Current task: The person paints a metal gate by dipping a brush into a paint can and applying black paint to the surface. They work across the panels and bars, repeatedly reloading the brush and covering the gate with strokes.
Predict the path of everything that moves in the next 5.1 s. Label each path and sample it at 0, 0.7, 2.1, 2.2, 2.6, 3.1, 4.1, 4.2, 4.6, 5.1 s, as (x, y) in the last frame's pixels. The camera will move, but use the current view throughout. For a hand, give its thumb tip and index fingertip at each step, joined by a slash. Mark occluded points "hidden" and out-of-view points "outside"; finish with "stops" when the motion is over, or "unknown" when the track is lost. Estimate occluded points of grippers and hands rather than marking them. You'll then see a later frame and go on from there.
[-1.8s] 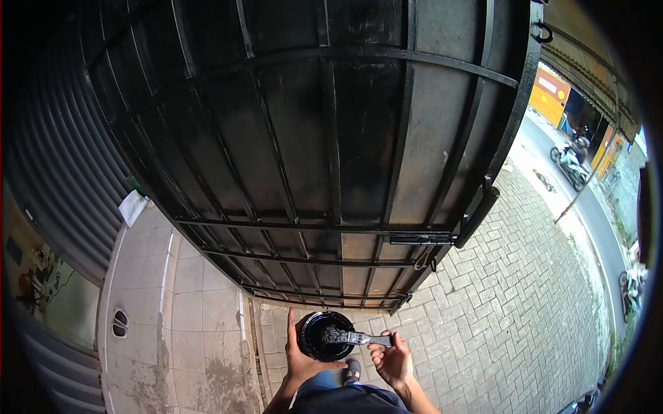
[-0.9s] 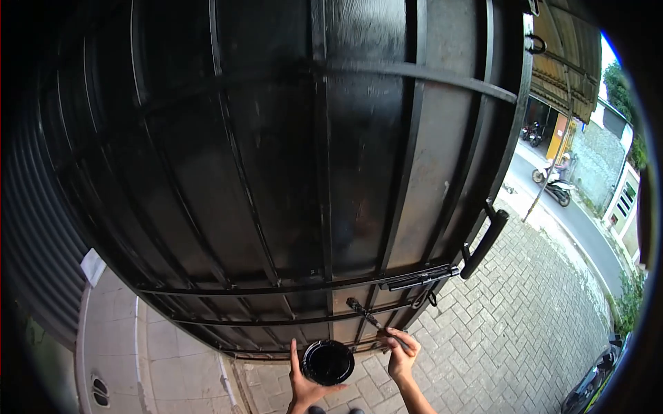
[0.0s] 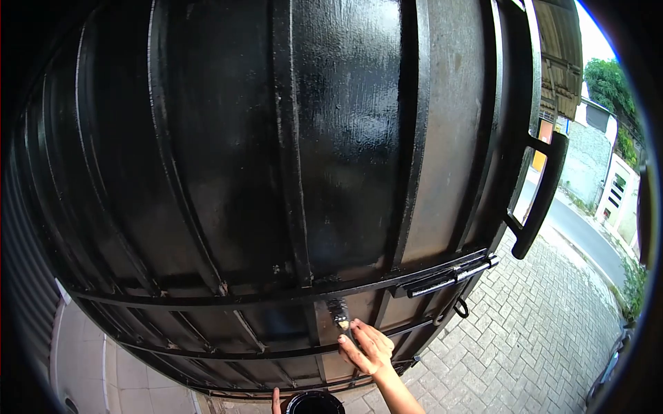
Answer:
green can of black paint: (314, 405) (312, 405) hidden hidden hidden hidden outside outside outside hidden
paintbrush with orange-tipped handle: (345, 327) (369, 322) (339, 339) (339, 344) (344, 367) (342, 338) (358, 350) (348, 343) (376, 338) (361, 339)
right hand: (343, 339)/(339, 335) (354, 339)/(364, 328) (337, 345)/(335, 341) (340, 352)/(336, 349) (350, 377)/(343, 371) (345, 344)/(339, 340) (363, 357)/(357, 355) (353, 349)/(346, 348) (370, 344)/(375, 338) (365, 350)/(359, 344)

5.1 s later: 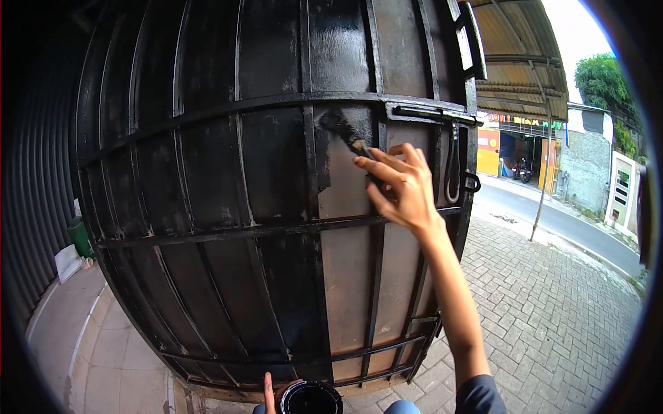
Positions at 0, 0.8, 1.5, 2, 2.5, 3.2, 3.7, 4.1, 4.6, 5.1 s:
green can of black paint: hidden hidden (302, 396) (297, 397) (303, 397) (306, 396) (314, 344) (305, 353) (300, 366) (294, 367)
paintbrush with orange-tipped handle: (363, 151) (368, 171) (353, 156) (359, 126) (356, 206) (379, 207) (389, 127) (366, 202) (363, 172) (356, 161)
right hand: (371, 183)/(362, 158) (379, 196)/(368, 175) (351, 153)/(359, 155) (368, 146)/(352, 126) (364, 220)/(357, 208) (392, 224)/(381, 213) (388, 136)/(384, 123) (373, 211)/(366, 204) (378, 208)/(368, 185) (354, 170)/(352, 160)

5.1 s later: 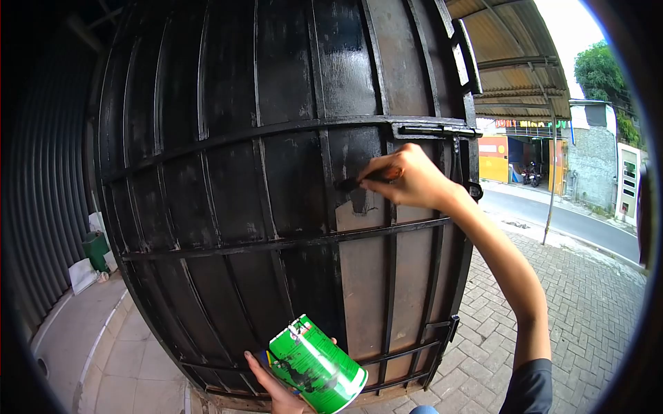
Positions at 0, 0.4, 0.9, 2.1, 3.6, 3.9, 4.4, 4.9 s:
green can of black paint: (316, 365) (315, 365) (326, 373) (331, 368) (346, 349) (347, 349) (350, 349) (343, 354)
paintbrush with orange-tipped handle: (368, 178) (361, 212) (370, 151) (347, 370) (397, 187) (395, 202) (389, 192) (396, 218)
left hand: (241, 354)/(297, 331) (250, 359)/(281, 339) (278, 390)/(302, 358) (363, 375)/(315, 352) (364, 371)/(322, 318) (365, 373)/(322, 319) (370, 374)/(333, 324) (359, 380)/(315, 323)
right hand: (367, 186)/(364, 178) (372, 235)/(368, 222) (378, 164)/(364, 150) (349, 380)/(338, 371) (400, 191)/(398, 185) (400, 221)/(395, 206) (385, 192)/(396, 191) (392, 223)/(398, 218)

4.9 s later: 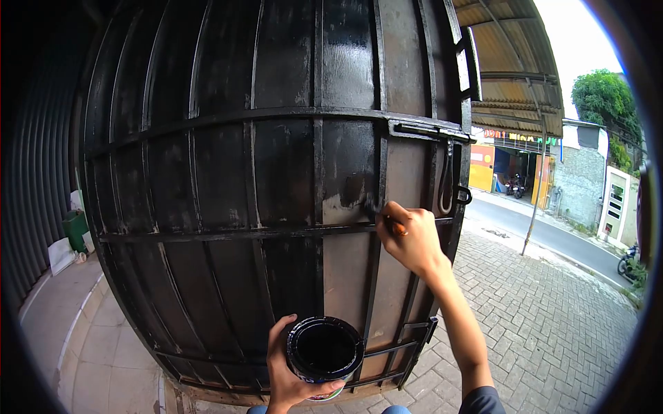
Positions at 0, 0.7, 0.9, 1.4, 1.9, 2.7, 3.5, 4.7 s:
paintbrush with orange-tipped handle: (385, 215) (373, 208) (365, 166) (366, 203) (369, 195) (370, 200) (362, 190) (363, 217)
left hand: (341, 379)/(295, 319) (346, 389)/(301, 322) (348, 391)/(300, 320) (343, 390)/(294, 321) (339, 387)/(293, 319) (344, 392)/(296, 321) stops
right hand: (381, 220)/(388, 215) (374, 215)/(370, 205) (362, 173)/(359, 164) (361, 203)/(363, 204) (368, 200)/(369, 195) (359, 202)/(364, 204) (368, 207)/(368, 187) (372, 230)/(378, 222)

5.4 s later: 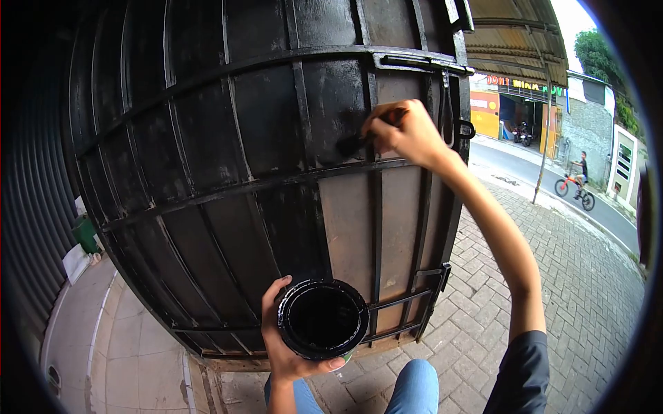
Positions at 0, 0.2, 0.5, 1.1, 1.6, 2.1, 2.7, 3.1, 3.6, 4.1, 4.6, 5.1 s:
green can of black paint: (322, 320) (318, 320) (311, 316) (311, 312) (327, 319) (326, 321) (326, 317) (323, 318) (329, 320) (339, 321) (333, 324) (325, 324)
paintbrush with orange-tipped handle: (368, 132) (385, 130) (358, 137) (340, 126) (359, 135) (358, 117) (365, 121) (382, 144) (353, 131) (352, 131) (377, 129) (364, 93)
left hand: (344, 358)/(288, 277) (338, 357)/(285, 279) (330, 350)/(283, 276) (331, 347)/(280, 273) (350, 360)/(290, 277) (347, 362)/(289, 278) (347, 358)/(290, 276) (346, 361)/(290, 276) (354, 363)/(295, 277) (361, 362)/(303, 276) (358, 368)/(295, 279) (349, 368)/(289, 280)
right hand: (371, 127)/(370, 131) (383, 127)/(384, 127) (357, 135)/(353, 138) (340, 121)/(336, 128) (360, 130)/(351, 140) (355, 128)/(366, 125) (359, 129)/(371, 121) (379, 151)/(385, 147) (357, 117)/(354, 127) (356, 133)/(343, 131) (383, 136)/(373, 135) (371, 102)/(358, 98)

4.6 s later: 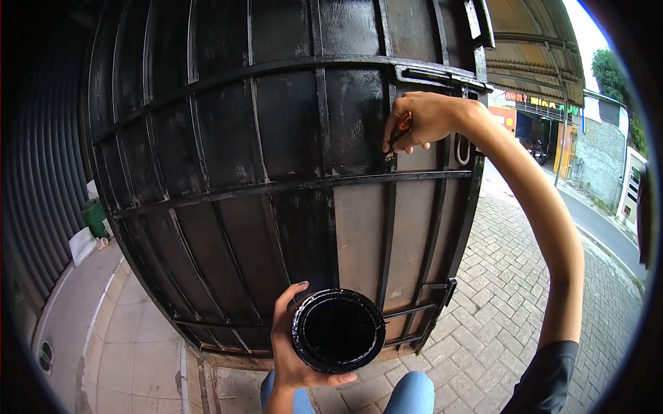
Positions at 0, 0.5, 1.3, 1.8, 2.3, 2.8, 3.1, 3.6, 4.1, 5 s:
green can of black paint: (338, 330) (330, 330) (310, 331) (297, 327) (302, 326) (313, 325) (321, 326) (328, 328) (316, 330) (309, 331)
paintbrush with orange-tipped handle: (396, 142) (386, 106) (367, 140) (358, 148) (368, 140) (404, 128) (405, 129) (410, 94) (378, 174) (362, 141)
left hand: (357, 375)/(304, 283) (349, 374)/(298, 284) (327, 372)/(280, 288) (316, 367)/(267, 284) (319, 368)/(272, 284) (329, 368)/(285, 282) (339, 369)/(292, 283) (346, 370)/(298, 283) (328, 373)/(291, 288) (324, 372)/(279, 288)
right hand: (401, 149)/(391, 147) (391, 115)/(379, 110) (371, 145)/(361, 138) (363, 155)/(355, 148) (374, 146)/(368, 136) (409, 130)/(402, 123) (412, 132)/(403, 126) (405, 98)/(405, 89) (379, 190)/(381, 173) (367, 132)/(360, 131)

